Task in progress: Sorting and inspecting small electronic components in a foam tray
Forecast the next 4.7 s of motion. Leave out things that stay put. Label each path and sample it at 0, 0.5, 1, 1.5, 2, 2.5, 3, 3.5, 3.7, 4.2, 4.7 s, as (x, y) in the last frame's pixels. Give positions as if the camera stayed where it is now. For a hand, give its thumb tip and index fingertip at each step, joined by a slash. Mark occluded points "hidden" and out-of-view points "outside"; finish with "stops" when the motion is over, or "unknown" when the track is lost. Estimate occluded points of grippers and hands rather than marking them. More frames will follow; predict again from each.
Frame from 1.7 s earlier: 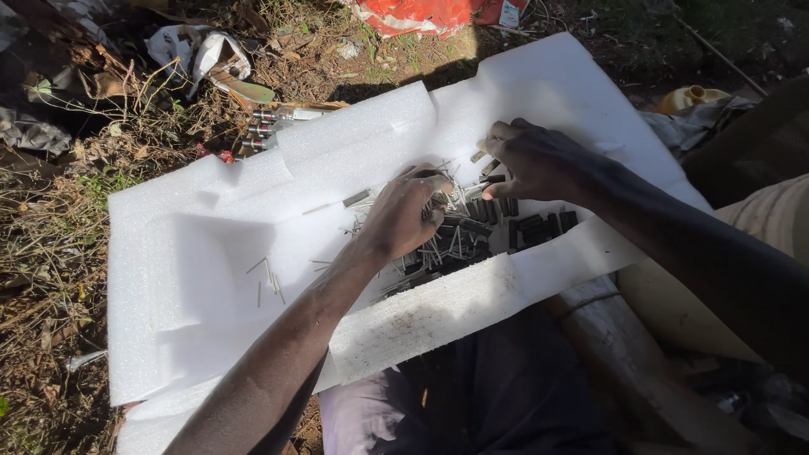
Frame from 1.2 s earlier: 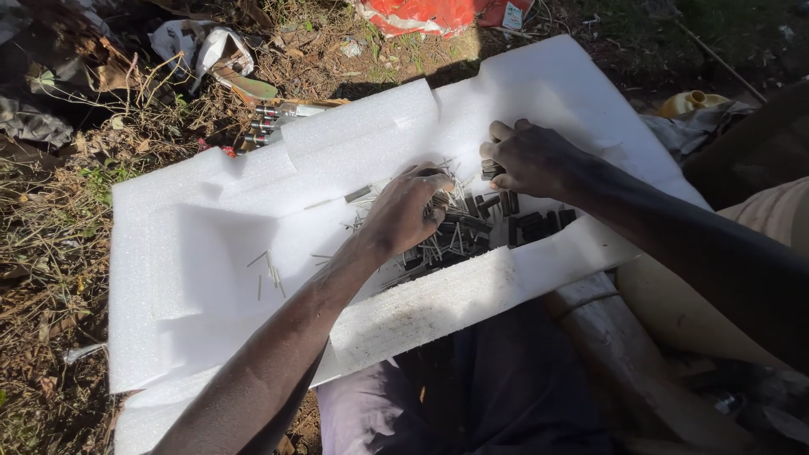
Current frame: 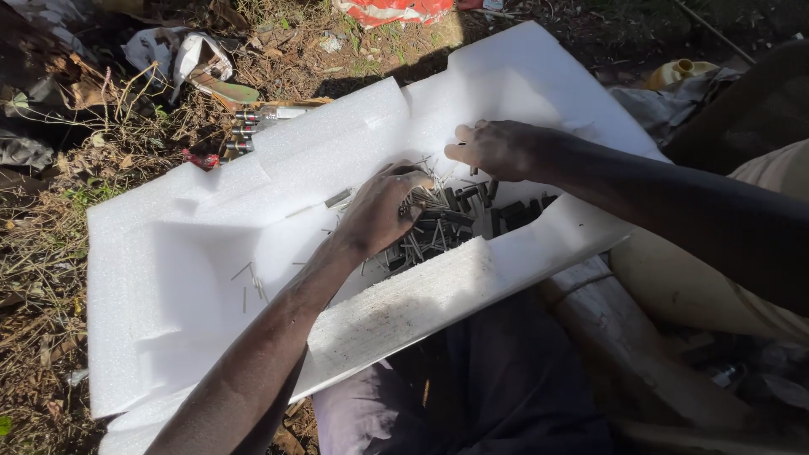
handful of small black tubes: (475, 164) (499, 141) (539, 110) hidden hidden hidden hidden hidden hidden hidden hidden
handful of small black tubes: (412, 202) (424, 195) (467, 159) (476, 184) (470, 174) (457, 165) (446, 142) (459, 138) (455, 156) (457, 156) (460, 190)
left hand: (419, 209)/(429, 186) (437, 199)/(449, 173) (485, 171)/(495, 144) (481, 194)/(485, 177) (470, 182)/(492, 164) (463, 178)/(479, 153) (460, 151)/(463, 150) (473, 129)/(471, 145) (465, 124)/(473, 145) (462, 155)/(469, 166) (465, 195)/(474, 186)
right hand: (487, 155)/(468, 159) (489, 150)/(485, 149) (533, 134)/(513, 127) unknown

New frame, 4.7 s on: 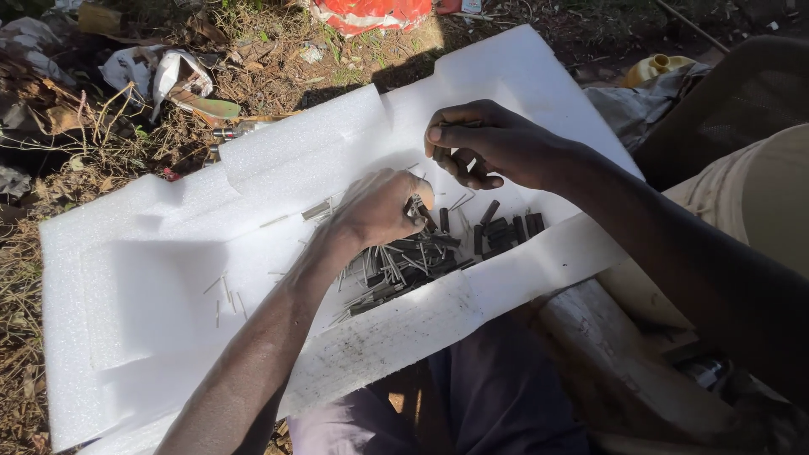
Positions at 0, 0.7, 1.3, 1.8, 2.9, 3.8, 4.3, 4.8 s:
handful of small black tubes: (418, 210) (409, 171) (435, 179) (435, 168) hidden hidden hidden hidden
handful of black tubes with metal pins: hidden hidden hidden hidden (428, 195) (368, 153) (364, 174) (357, 174)
handful of small black tubes: hidden hidden hidden hidden hidden hidden (402, 164) (405, 135)
left hand: (423, 215)/(433, 205) (438, 168)/(440, 168) (381, 112)/(395, 92) (397, 108)/(430, 87) (434, 186)/(442, 194) (386, 124)/(388, 153) (381, 171)/(378, 148) (389, 168)/(397, 172)
right hand: (435, 133)/(426, 154) (429, 161)/(433, 166) (413, 138)/(415, 171) (409, 145)/(413, 161) (710, 147)/(705, 125) (406, 229)/(418, 218) (394, 182)/(404, 176) (395, 154)/(394, 164)

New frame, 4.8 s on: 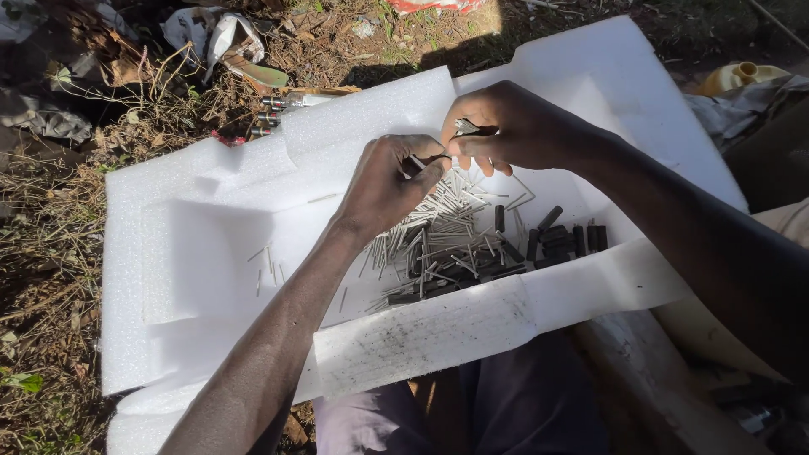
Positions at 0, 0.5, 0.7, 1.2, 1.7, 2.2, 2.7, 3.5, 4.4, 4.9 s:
handful of black tubes with metal pins: (413, 164) (418, 167) (418, 167) (412, 161) (383, 143) (382, 149) (380, 146) (382, 148) (371, 143) (394, 136)
handful of small black tubes: (470, 128) (475, 122) (474, 123) (480, 122) (474, 128) (465, 129) (466, 147) (472, 138) (469, 154) (476, 113)
left hand: (448, 162)/(456, 166) (458, 161)/(459, 160) (455, 160)/(450, 160) (451, 147)/(421, 179) (427, 101)/(428, 118) (417, 117)/(427, 144) (424, 107)/(430, 136) (435, 105)/(444, 141) (414, 105)/(425, 113) (402, 110)/(402, 152)
right hand: (457, 147)/(454, 158) (452, 138)/(462, 141) (448, 141)/(462, 143) (463, 132)/(444, 137) (450, 147)/(441, 149) (443, 159)/(439, 165) (429, 156)/(416, 149) (433, 153)/(438, 166) (434, 166)/(424, 175) (462, 133)/(437, 97)

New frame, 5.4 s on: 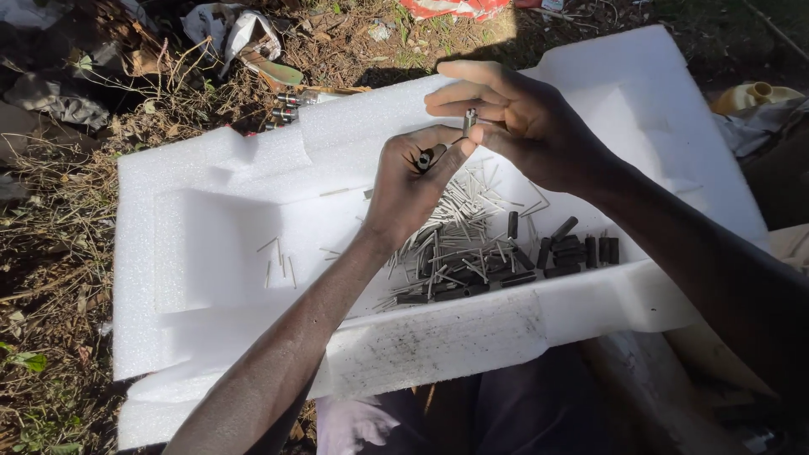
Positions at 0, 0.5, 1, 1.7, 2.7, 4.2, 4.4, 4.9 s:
handful of black tubes with metal pins: (425, 159) (430, 160) (433, 167) (424, 163) (393, 146) (420, 148) (440, 166) (441, 170)
handful of small black tubes: (496, 124) (493, 124) (495, 132) (499, 128) (492, 155) (495, 152) (495, 133) (494, 149)
left hand: (478, 141)/(485, 148) (471, 139)/(455, 167) (470, 148)/(459, 172) (464, 138)/(452, 176) (433, 107)/(449, 111) (459, 127)/(445, 130) (445, 121)/(457, 125) (438, 164)/(452, 103)
right hand: (472, 131)/(445, 72) (466, 134)/(461, 121) (469, 137)/(462, 132) (462, 133)/(456, 149) (456, 168)/(456, 181) (477, 129)/(479, 148) (460, 144)/(472, 152) (459, 169)/(468, 141)

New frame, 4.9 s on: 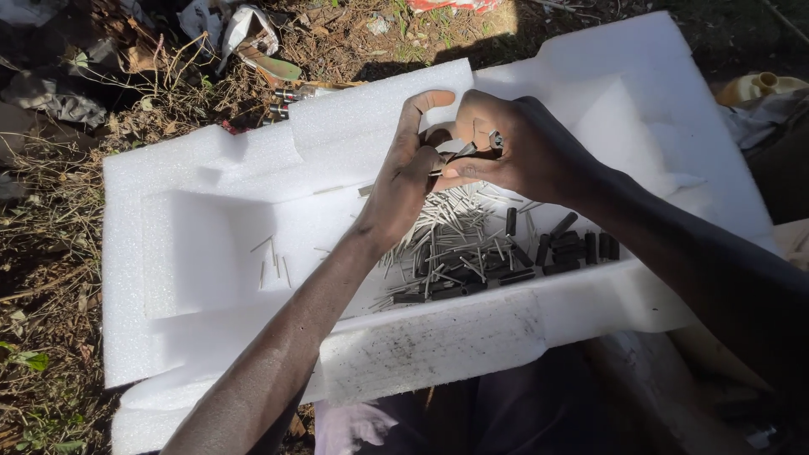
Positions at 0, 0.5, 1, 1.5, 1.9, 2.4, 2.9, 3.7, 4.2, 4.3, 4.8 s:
handful of black tubes with metal pins: (439, 164) (411, 218) (397, 170) (382, 154) (363, 140) (377, 150) (393, 163) (412, 160) (424, 158) (422, 160) (448, 203)
handful of small black tubes: (493, 143) (502, 144) (488, 142) (485, 141) (484, 158) (481, 146) (476, 145) (501, 118) (491, 134) (489, 141) (500, 139)
left hand: (435, 159)/(450, 96) (420, 230)/(432, 222) (433, 177)/(435, 171) (422, 144)/(423, 148) (365, 109)/(368, 119) (412, 149)/(421, 135) (430, 158)/(444, 139) (473, 215)/(505, 219) (466, 144)/(437, 161) (454, 161)/(449, 157) (476, 208)/(488, 183)
right hand: (457, 164)/(466, 135) (467, 102)/(491, 142) (459, 156)/(457, 172) (450, 161)/(448, 168) (452, 180)/(465, 195) (438, 166)/(433, 164) (437, 166)/(452, 167) (462, 122)/(469, 151) (458, 148)/(452, 161) (459, 150)/(459, 152) (476, 151)/(499, 166)

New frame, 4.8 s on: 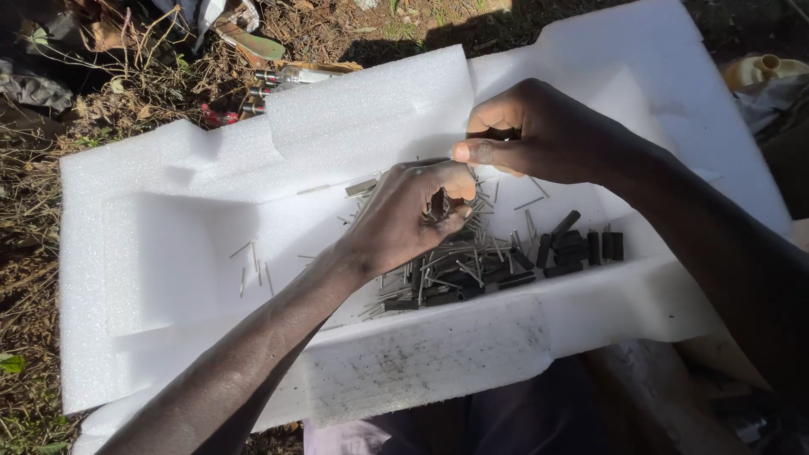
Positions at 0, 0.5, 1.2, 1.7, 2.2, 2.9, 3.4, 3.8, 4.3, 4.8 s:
handful of black tubes with metal pins: (439, 205) (415, 177) hidden hidden hidden hidden hidden hidden hidden hidden
handful of small black tubes: (496, 134) (489, 134) (535, 105) (510, 119) (499, 126) (523, 147) (524, 165) (529, 154) (580, 82) (576, 95)
left hand: (469, 209)/(482, 182) (450, 173)/(454, 163) (528, 262)/(593, 224) (544, 254)/(528, 260) (565, 232)/(545, 240) (501, 164)/(506, 143) (497, 138)/(519, 85) (524, 118)/(523, 36) (557, 279)/(585, 232) (556, 246)/(560, 266)
right hand: (469, 147)/(495, 164) (456, 143)/(482, 167) (493, 49)/(519, 117) (464, 79)/(472, 123) (451, 88)/(469, 126) (520, 138)/(505, 142) (499, 117)/(497, 150) (535, 52)/(493, 118) (546, 18)/(568, 49) (544, 32)/(569, 71)

